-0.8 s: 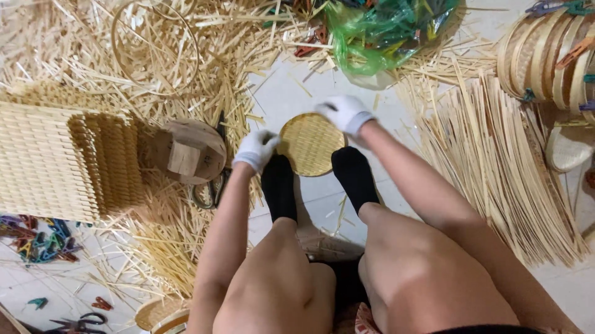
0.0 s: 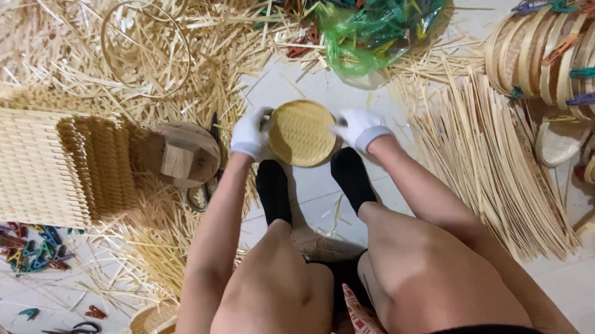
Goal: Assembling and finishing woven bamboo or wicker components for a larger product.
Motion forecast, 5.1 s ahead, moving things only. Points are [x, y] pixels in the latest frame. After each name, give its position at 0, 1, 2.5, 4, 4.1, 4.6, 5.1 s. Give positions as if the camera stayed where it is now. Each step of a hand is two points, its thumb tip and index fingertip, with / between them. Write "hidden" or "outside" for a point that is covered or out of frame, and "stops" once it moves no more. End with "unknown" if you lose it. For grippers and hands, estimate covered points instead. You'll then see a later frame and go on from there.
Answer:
round woven bamboo tray: [302, 134] [303, 150] [309, 136] [306, 141] [308, 141] [304, 145] [301, 143]
long thin bamboo strip: hidden hidden hidden [407, 71] [408, 92] hidden hidden
left hand: [269, 119]/[268, 110] [285, 126]/[282, 124] [283, 129]/[277, 123] [279, 131]/[279, 117] [286, 127]/[281, 116] [286, 122]/[279, 125] [284, 119]/[283, 114]
right hand: [330, 129]/[341, 125] [301, 119]/[303, 116] [469, 107]/[477, 104] [322, 105]/[319, 99] [322, 104]/[319, 99] [310, 118]/[310, 111] [308, 108]/[310, 104]

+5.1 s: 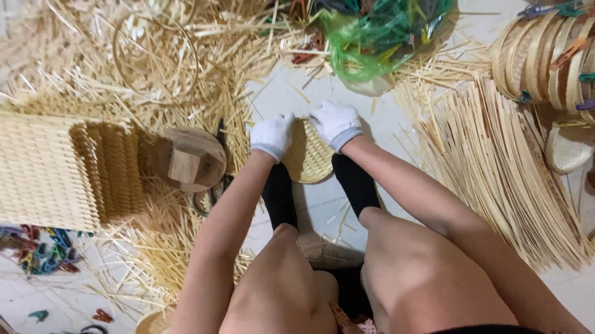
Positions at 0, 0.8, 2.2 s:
round woven bamboo tray: [305, 149] [307, 150] [322, 139]
long thin bamboo strip: hidden [367, 151] [406, 107]
reddish-brown plastic clip: [315, 41] [360, 35] [290, 162]
right hand: [312, 115]/[314, 112] [333, 50]/[346, 26] [332, 103]/[336, 99]

